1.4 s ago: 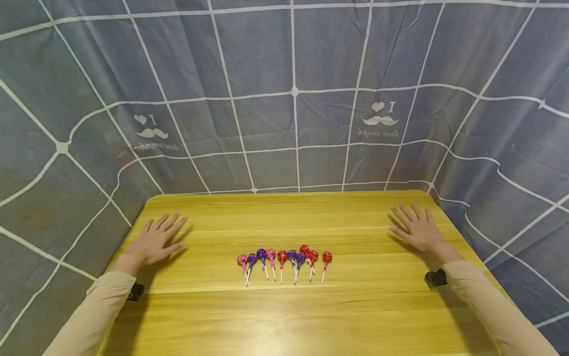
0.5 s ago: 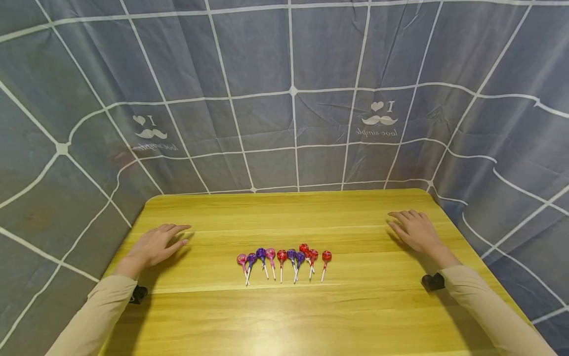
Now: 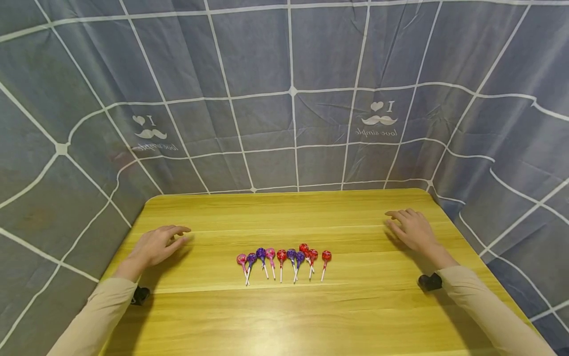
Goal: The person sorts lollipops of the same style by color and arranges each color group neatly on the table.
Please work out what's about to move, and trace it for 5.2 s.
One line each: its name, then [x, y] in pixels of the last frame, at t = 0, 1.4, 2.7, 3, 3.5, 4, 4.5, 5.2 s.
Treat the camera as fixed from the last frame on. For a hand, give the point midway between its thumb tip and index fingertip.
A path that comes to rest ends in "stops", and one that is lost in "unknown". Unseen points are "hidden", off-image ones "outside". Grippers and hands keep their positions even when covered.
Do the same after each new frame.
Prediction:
left hand: [184, 236] [208, 239] [226, 248] [230, 248] [235, 251] [238, 254] stops
right hand: [385, 218] [359, 228] [343, 235] [341, 236] [337, 238] [331, 244] [326, 248] [315, 245]

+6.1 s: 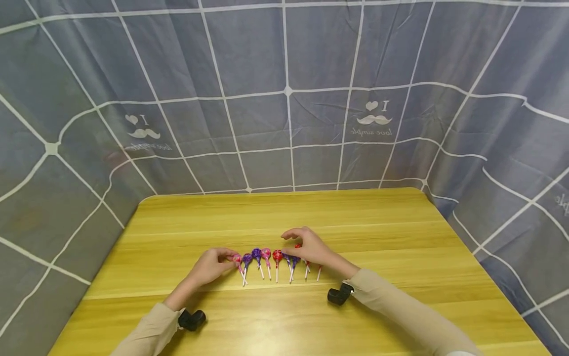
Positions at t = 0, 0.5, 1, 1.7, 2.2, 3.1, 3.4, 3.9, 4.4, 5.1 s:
pink lollipop: [238, 263] [237, 264] [237, 263] [237, 263] [234, 260] [239, 234] [243, 226] [251, 213] [256, 202] [260, 199]
pink lollipop: [267, 258] [267, 258] [267, 258] [266, 259] [268, 254] [278, 234] [281, 223] [282, 210] [277, 201] [276, 199]
left hand: [235, 260] [233, 259] [234, 259] [234, 260] [231, 257] [233, 231] [238, 222] [246, 210] [251, 197] [256, 196]
right hand: [278, 245] [266, 248] [261, 255] [261, 257] [263, 253] [273, 230] [277, 220] [279, 206] [275, 198] [272, 196]

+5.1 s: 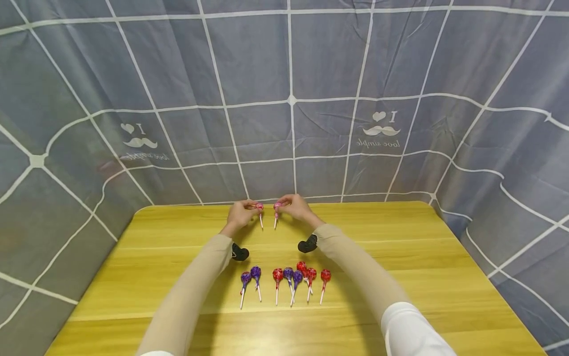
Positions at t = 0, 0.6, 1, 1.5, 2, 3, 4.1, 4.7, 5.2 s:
left hand: [256, 207] [261, 210] [261, 209] [261, 207] [260, 207] [253, 205] [250, 232] [259, 252] [268, 264]
right hand: [273, 207] [271, 207] [272, 208] [269, 207] [269, 207] [277, 204] [303, 224] [318, 248] [323, 264]

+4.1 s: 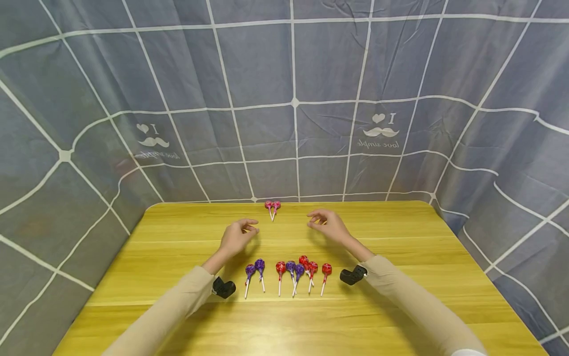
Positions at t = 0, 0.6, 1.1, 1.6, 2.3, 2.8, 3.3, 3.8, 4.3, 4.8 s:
red lollipop: [281, 271] [281, 271] [281, 271] [281, 271] [282, 270] [282, 270] [282, 269] [280, 267] [274, 253] [263, 238]
red lollipop: [326, 273] [326, 273] [326, 273] [326, 273] [326, 272] [326, 272] [327, 271] [327, 270] [324, 256] [309, 239]
left hand: [254, 227] [263, 246] [272, 257] [277, 264] [282, 267] [282, 268] [281, 268] [279, 266] [273, 250] [260, 235]
right hand: [305, 220] [319, 243] [324, 258] [323, 266] [322, 269] [322, 270] [323, 270] [325, 268] [322, 254] [306, 236]

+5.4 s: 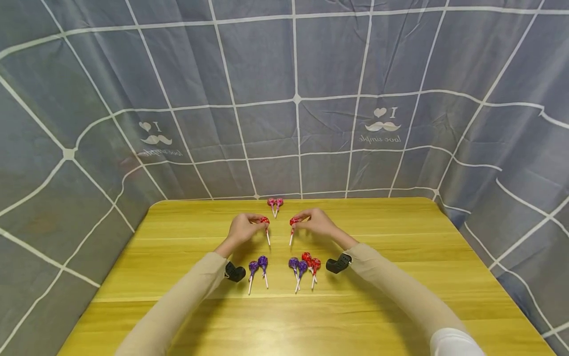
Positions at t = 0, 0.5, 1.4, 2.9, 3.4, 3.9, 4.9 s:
red lollipop: [293, 226] [285, 221] [279, 222] stops
left hand: [262, 222] [266, 220] [267, 220] [265, 219] [260, 214] [260, 213] [272, 235]
right hand: [290, 223] [282, 218] [276, 219] [277, 219] [286, 216] [297, 214] [319, 231]

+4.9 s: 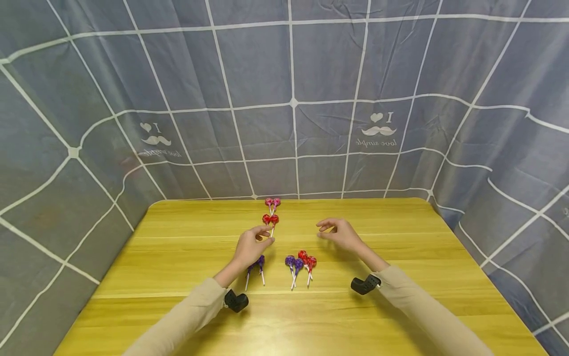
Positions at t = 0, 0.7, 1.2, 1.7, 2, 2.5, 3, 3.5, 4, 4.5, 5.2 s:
red lollipop: [303, 257] [303, 257] [303, 257] [306, 258] [304, 258] [304, 258] [305, 255] [297, 244] [283, 230] [278, 223] [283, 221]
red lollipop: [311, 264] [311, 264] [311, 264] [312, 265] [310, 265] [312, 265] [318, 262] [316, 252] [313, 239] [307, 228] [301, 222]
left hand: [270, 234] [291, 248] [300, 251] [301, 255] [301, 256] [302, 256] [303, 252] [294, 240] [279, 225] [274, 218] [280, 216]
right hand: [315, 231] [316, 254] [312, 260] [308, 262] [308, 263] [310, 264] [316, 260] [316, 251] [311, 238] [305, 226] [299, 219]

